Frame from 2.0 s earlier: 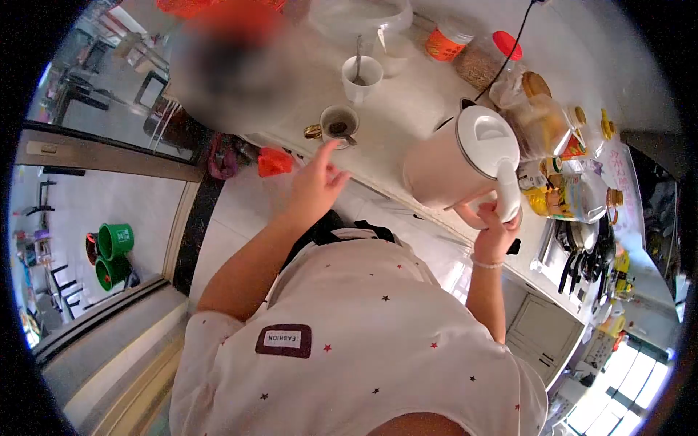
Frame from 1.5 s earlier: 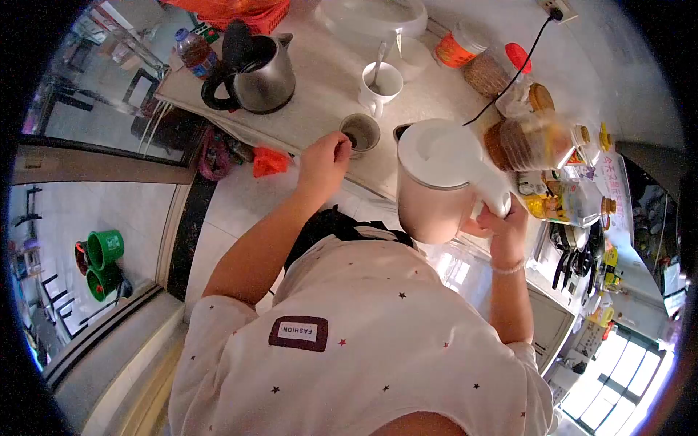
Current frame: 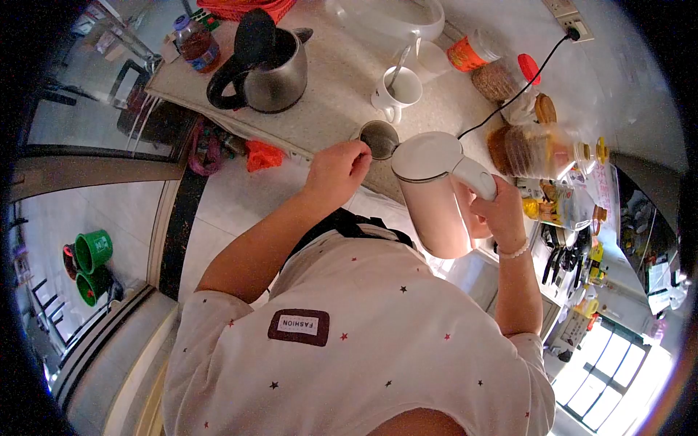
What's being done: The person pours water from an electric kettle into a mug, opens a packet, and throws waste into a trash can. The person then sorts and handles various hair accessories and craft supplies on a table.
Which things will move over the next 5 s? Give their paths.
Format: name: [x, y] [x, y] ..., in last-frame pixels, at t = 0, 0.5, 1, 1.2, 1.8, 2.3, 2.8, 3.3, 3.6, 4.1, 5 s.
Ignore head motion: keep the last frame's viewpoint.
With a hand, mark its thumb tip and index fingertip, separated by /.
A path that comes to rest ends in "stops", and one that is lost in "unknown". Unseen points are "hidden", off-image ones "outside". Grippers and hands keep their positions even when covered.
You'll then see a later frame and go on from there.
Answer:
white electric kettle: [436, 193] [437, 193] [438, 199] [440, 199] [500, 192] [501, 192] [491, 192] [496, 192] [487, 190] [487, 190] hidden
gold-handled mug with spoon: [377, 141] [377, 140] [377, 140] [376, 143] [376, 143] [376, 143] [376, 143] [376, 143] [370, 143] [362, 162] [112, 320]
small black pouch: [513, 251] [513, 251] [513, 251] [513, 251] [513, 251] [513, 251] [513, 251] [513, 251] [513, 251] [505, 250] [148, 289]
left hand: [368, 159]/[365, 150] [368, 163]/[366, 158] [373, 168]/[370, 162] [373, 168]/[370, 162] [368, 183]/[367, 177] [382, 197]/[382, 191] [354, 185]/[351, 178] [347, 160]/[339, 142] [352, 153]/[343, 142] [360, 187]/[357, 187] [124, 340]/[131, 338]
right hand: [469, 196]/[476, 186] [475, 207]/[479, 190] [465, 196]/[475, 190] [468, 201]/[477, 195] [519, 239]/[524, 229] [507, 232]/[510, 226] [498, 239]/[504, 232] [511, 234]/[516, 227] [507, 251]/[518, 242] [496, 251]/[500, 251] [163, 299]/[157, 292]

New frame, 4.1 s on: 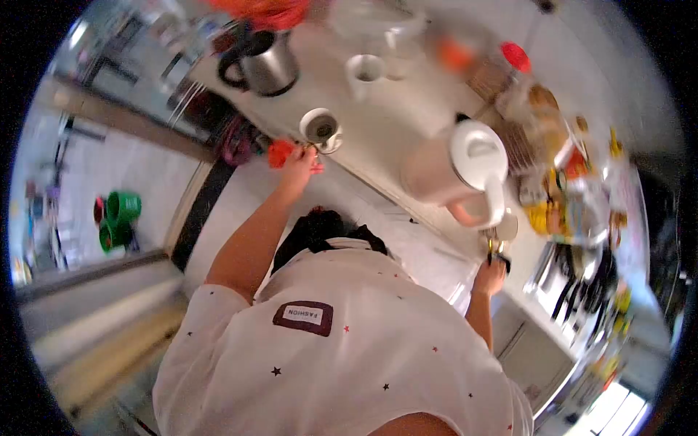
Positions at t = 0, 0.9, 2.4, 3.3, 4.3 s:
gold-handled mug with spoon: [321, 129] [104, 229] [51, 140] [49, 128] [56, 116]
small black pouch: [499, 261] [142, 208] [71, 113] [61, 113] [65, 94]
left hand: [313, 148]/[316, 152] [110, 244]/[116, 247] [53, 145]/[54, 145] [50, 132]/[51, 132] [57, 119]/[58, 120]
right hand: [488, 261]/[493, 262] [148, 216]/[146, 209] [71, 114]/[71, 113] [60, 116]/[60, 115] [63, 109]/[61, 113]

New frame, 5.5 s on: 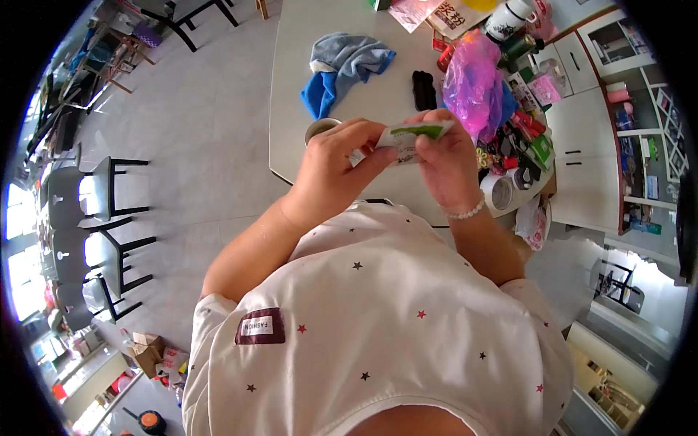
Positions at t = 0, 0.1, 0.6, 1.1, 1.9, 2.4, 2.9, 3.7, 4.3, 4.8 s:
white and green packet: [412, 142] [401, 138] [373, 133] [354, 137] [241, 137] [198, 198] [192, 228] [226, 193] [257, 178] [273, 190]
left hand: [391, 159]/[383, 138] [385, 150]/[374, 140] [359, 132]/[356, 124] [336, 119]/[344, 116] [214, 144]/[213, 132] [191, 213]/[184, 219] [176, 236]/[177, 240] [193, 177]/[196, 179] [226, 147]/[226, 155] [251, 160]/[248, 160]
right hand: [418, 138]/[424, 119] [419, 126]/[415, 107] [389, 135]/[386, 114] [376, 137]/[370, 128] [396, 151]/[383, 157] [215, 183]/[216, 182] [183, 249]/[159, 230] [196, 196]/[211, 189] [227, 171]/[244, 165] [245, 188]/[250, 178]

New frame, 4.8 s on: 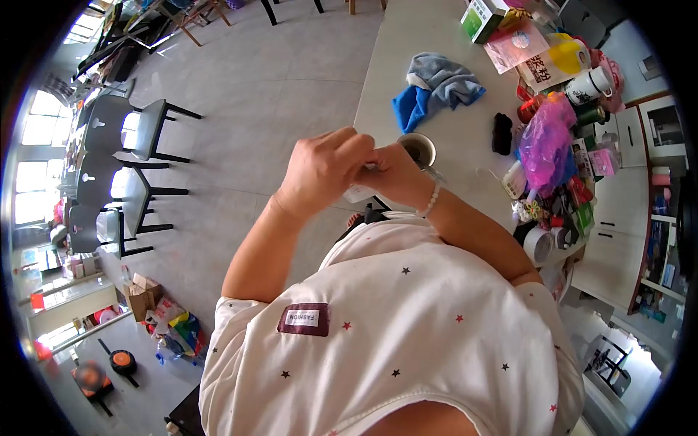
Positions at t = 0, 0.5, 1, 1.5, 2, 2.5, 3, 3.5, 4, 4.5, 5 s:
white and green packet: [361, 185] [333, 195] [336, 208] [358, 181] [431, 144] [429, 149] [428, 155] [427, 153] [429, 151] [249, 382] [274, 396]
left hand: [368, 153]/[364, 152] [252, 99]/[257, 109] [350, 161]/[345, 168] [290, 133]/[296, 146] [283, 159]/[288, 168] [278, 175]/[284, 185] [281, 210]/[288, 219] [303, 280]/[311, 288] [273, 353]/[282, 358] [276, 427]/[280, 427] [271, 411]/[274, 409]
right hand: [346, 176]/[350, 168] [343, 196]/[341, 190] [337, 205]/[327, 200] [359, 187]/[357, 173] [440, 143]/[432, 138] [426, 146]/[426, 144] [428, 141]/[425, 139] [438, 152]/[438, 142] [424, 145]/[419, 123] [248, 383]/[255, 379] [272, 398]/[275, 397]

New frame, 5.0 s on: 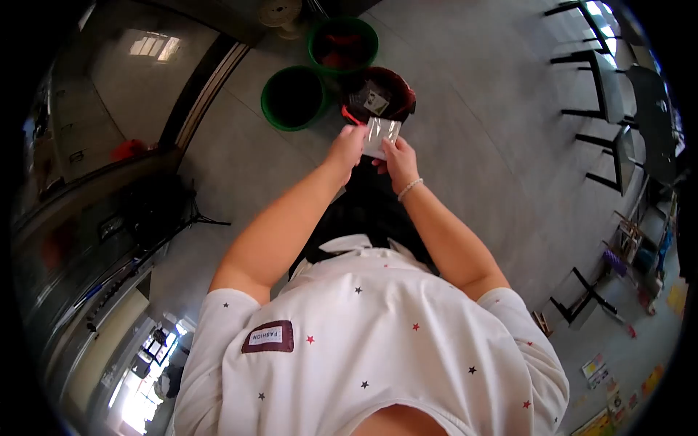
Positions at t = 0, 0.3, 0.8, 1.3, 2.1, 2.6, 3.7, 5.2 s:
white and green packet: [381, 137] [384, 107] [382, 91] [382, 91] hidden hidden hidden hidden
white tape roll: [392, 408] [392, 408] [392, 408] [392, 408] [392, 408] [392, 408] [397, 416] [416, 411]
left hand: [366, 128]/[364, 133] [365, 111]/[359, 105] [364, 76]/[368, 95] [365, 65]/[382, 83] [383, 97]/[381, 93] [420, 280]/[417, 274] [409, 419]/[408, 412] [397, 407]/[401, 406]
right hand: [385, 138]/[379, 139] [384, 105]/[381, 108] [393, 91]/[393, 102] [376, 83]/[368, 93] [393, 295]/[394, 291] [331, 375]/[331, 371] [391, 425]/[393, 427] [394, 415]/[395, 413]

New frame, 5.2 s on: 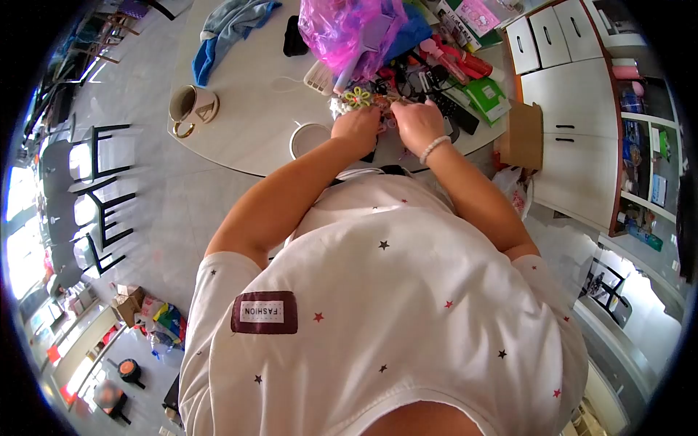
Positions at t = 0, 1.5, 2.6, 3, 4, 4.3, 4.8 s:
bunch of small hair clips: [383, 111] [351, 132] [240, 157] [279, 145] [281, 120] [282, 119] [257, 119]
orange and pink hair accessory: hidden hidden [361, 102] [364, 94] [351, 94] [277, 108] hidden
left hand: [375, 133]/[372, 118] [342, 109]/[350, 114] [237, 136]/[245, 139] [275, 128]/[280, 131] [283, 101]/[291, 106] [287, 92]/[297, 99] [264, 100]/[266, 103]
right hand: [399, 117]/[399, 115] [394, 138]/[391, 133] [360, 108]/[367, 99] [360, 104]/[371, 86] [352, 100]/[351, 96] [290, 99]/[291, 92] [328, 117]/[330, 110]

